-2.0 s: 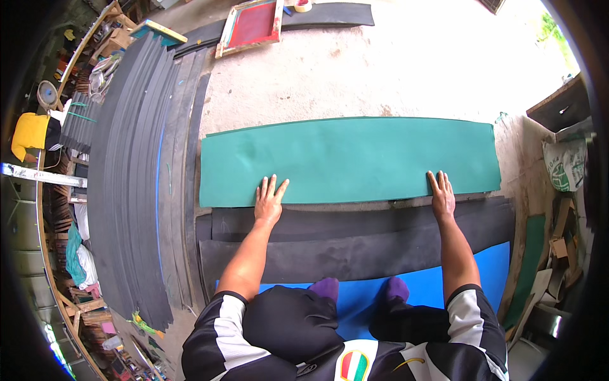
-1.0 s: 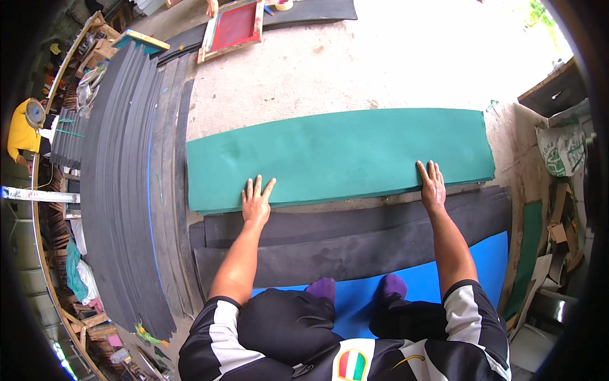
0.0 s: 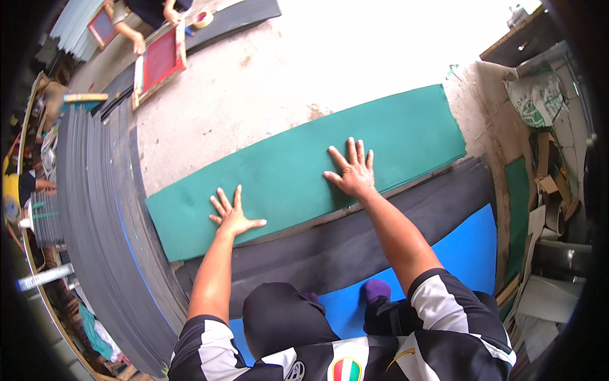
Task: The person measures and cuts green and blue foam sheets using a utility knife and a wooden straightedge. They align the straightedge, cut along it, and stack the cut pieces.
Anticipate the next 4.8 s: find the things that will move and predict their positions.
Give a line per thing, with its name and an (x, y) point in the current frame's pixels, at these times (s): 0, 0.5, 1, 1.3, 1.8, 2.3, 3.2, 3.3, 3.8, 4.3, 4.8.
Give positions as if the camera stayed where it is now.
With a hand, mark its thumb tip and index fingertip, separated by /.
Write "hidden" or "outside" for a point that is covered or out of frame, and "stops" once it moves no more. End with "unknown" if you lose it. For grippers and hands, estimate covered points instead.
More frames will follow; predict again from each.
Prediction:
large green foam sheet: hidden hidden (405, 379) (405, 379) (405, 379) (405, 379) (405, 379) (405, 379) (405, 379) (395, 379) (392, 379)
long metal straightedge: hidden hidden (466, 357) (466, 357) (466, 357) (399, 378) stops
left hand: (265, 226)/(235, 187) (256, 226)/(227, 188) (371, 200)/(378, 166) (449, 254)/(476, 244) (417, 338)/(438, 341) (395, 343)/(405, 350) (407, 337)/(409, 346) (407, 337)/(407, 347) (415, 333)/(412, 345) (425, 336)/(421, 343) (439, 330)/(434, 340)
right hand: (326, 173)/(332, 147) (318, 179)/(324, 149) (391, 189)/(406, 163) (463, 252)/(482, 238) (426, 344)/(441, 344) (386, 362)/(393, 365) (374, 369)/(377, 372) (367, 369)/(371, 372) (361, 361)/(367, 368) (361, 367)/(362, 371) (339, 376)/(348, 378)

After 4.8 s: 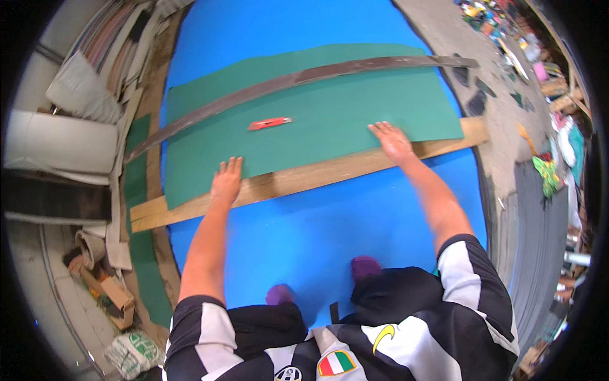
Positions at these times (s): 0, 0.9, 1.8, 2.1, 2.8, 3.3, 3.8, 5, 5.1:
large green foam sheet: (306, 110) (306, 156) (321, 160) (321, 160) (329, 162) (318, 154) stops
long metal straightedge: (297, 77) (297, 77) (319, 127) (316, 113) (307, 105) stops
small teal ribbed template: (449, 258) (449, 258) (449, 258) (449, 258) (449, 258) (449, 258) (449, 258) (327, 135) (299, 142)
left hand: (234, 178)/(238, 158) (256, 235)/(263, 217) (288, 249)/(297, 224) (290, 250)/(298, 224) (281, 243)/(289, 218) (292, 250)/(296, 222) (412, 225)/(418, 208) (294, 151)/(288, 147) (271, 166)/(266, 164)
right hand: (385, 139)/(372, 125) (415, 190)/(400, 176) (332, 124)/(322, 111) (335, 110)/(327, 95) (396, 202)/(387, 189) (395, 211)/(388, 196) (431, 240)/(449, 234) (342, 124)/(364, 99) (315, 127)/(331, 95)

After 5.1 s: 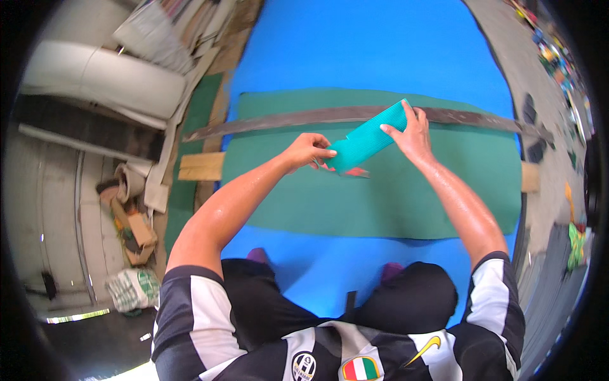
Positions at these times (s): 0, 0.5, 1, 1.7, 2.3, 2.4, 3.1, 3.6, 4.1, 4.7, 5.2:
small teal ribbed template: (366, 139) (244, 183) (234, 192) (231, 193) stops
left hand: (333, 154)/(328, 151) (249, 211)/(249, 209) (245, 219)/(243, 214) (240, 202)/(246, 206) (237, 201)/(250, 209) (237, 201)/(249, 208) (238, 201)/(251, 207) (240, 208)/(235, 212) (298, 215)/(304, 198) unknown
right hand: (384, 128)/(405, 102) (263, 174)/(258, 144) (252, 182)/(243, 157) (252, 180)/(243, 156) (251, 177)/(243, 161) (252, 176)/(243, 159) (252, 225)/(234, 200) (254, 217)/(240, 193) (338, 205)/(329, 182) (383, 238)/(376, 220) (382, 236)/(373, 227)

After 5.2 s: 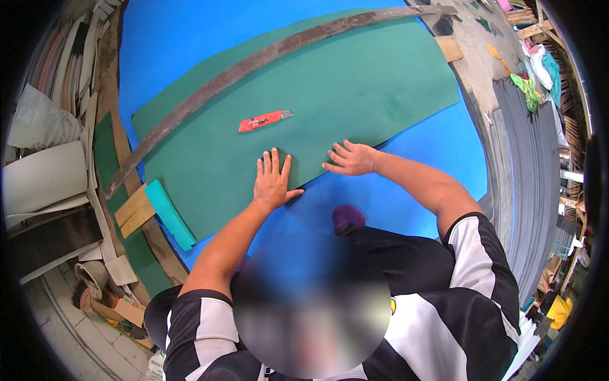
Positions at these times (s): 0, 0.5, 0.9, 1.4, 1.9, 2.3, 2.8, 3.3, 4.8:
left hand: (301, 192)/(288, 155) (294, 189)/(288, 158) (281, 187)/(287, 159) (282, 194)/(288, 166) (291, 199)/(294, 172) (298, 196)/(287, 167) (164, 206)/(165, 205) (179, 214)/(188, 215) (182, 219)/(197, 215)
right hand: (339, 166)/(325, 163) (334, 158)/(325, 149) (358, 144)/(348, 131) (361, 153)/(350, 139) (364, 158)/(352, 145) (343, 171)/(325, 145) (233, 198)/(210, 186) (184, 196)/(170, 184) (214, 247)/(195, 247)

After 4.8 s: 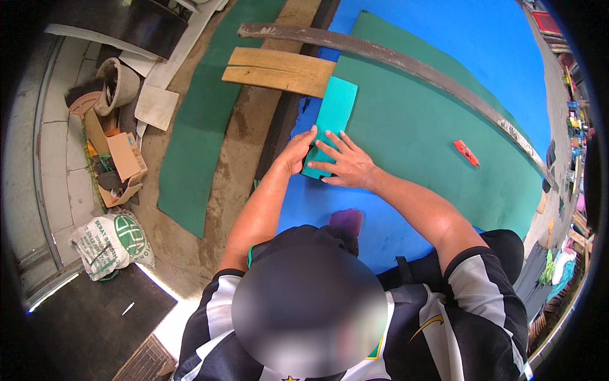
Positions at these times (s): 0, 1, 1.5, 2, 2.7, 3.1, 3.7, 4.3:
red utility knife: (466, 152) (466, 152) (466, 152) (466, 152) (466, 152) (466, 152) (468, 156) (377, 76)
left hand: (313, 126)/(321, 134) (320, 130)/(323, 135) (320, 131)/(323, 135) (321, 132)/(324, 134) (318, 127)/(316, 126) (330, 94)/(322, 104) (320, 94)/(308, 103) (329, 97)/(321, 107)
right hand: (325, 180)/(310, 164) (329, 179)/(312, 170) (327, 180)/(315, 162) (325, 177)/(313, 166) (336, 109)/(341, 84) (334, 112)/(340, 86) (455, 139)/(460, 145) (380, 95)/(378, 78)

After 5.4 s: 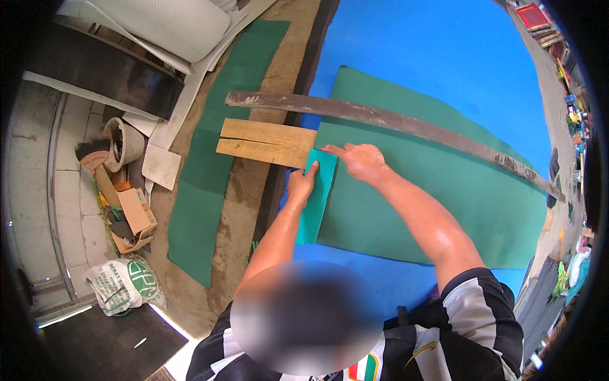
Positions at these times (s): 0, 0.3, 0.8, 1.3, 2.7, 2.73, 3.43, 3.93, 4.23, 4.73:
red utility knife: (335, 150) (352, 145) (392, 152) hidden hidden hidden (562, 294) (510, 274) stops
small teal ribbed template: (317, 195) (319, 192) (348, 190) (547, 301) hidden hidden (573, 241) (517, 240) stops
left hand: (315, 162)/(313, 176) (322, 174)/(301, 173) (348, 214)/(334, 171) (545, 305)/(525, 282) unknown
right hand: (350, 159)/(328, 149) (360, 154)/(354, 140) (374, 170)/(381, 169) (558, 300)/(551, 299) unknown

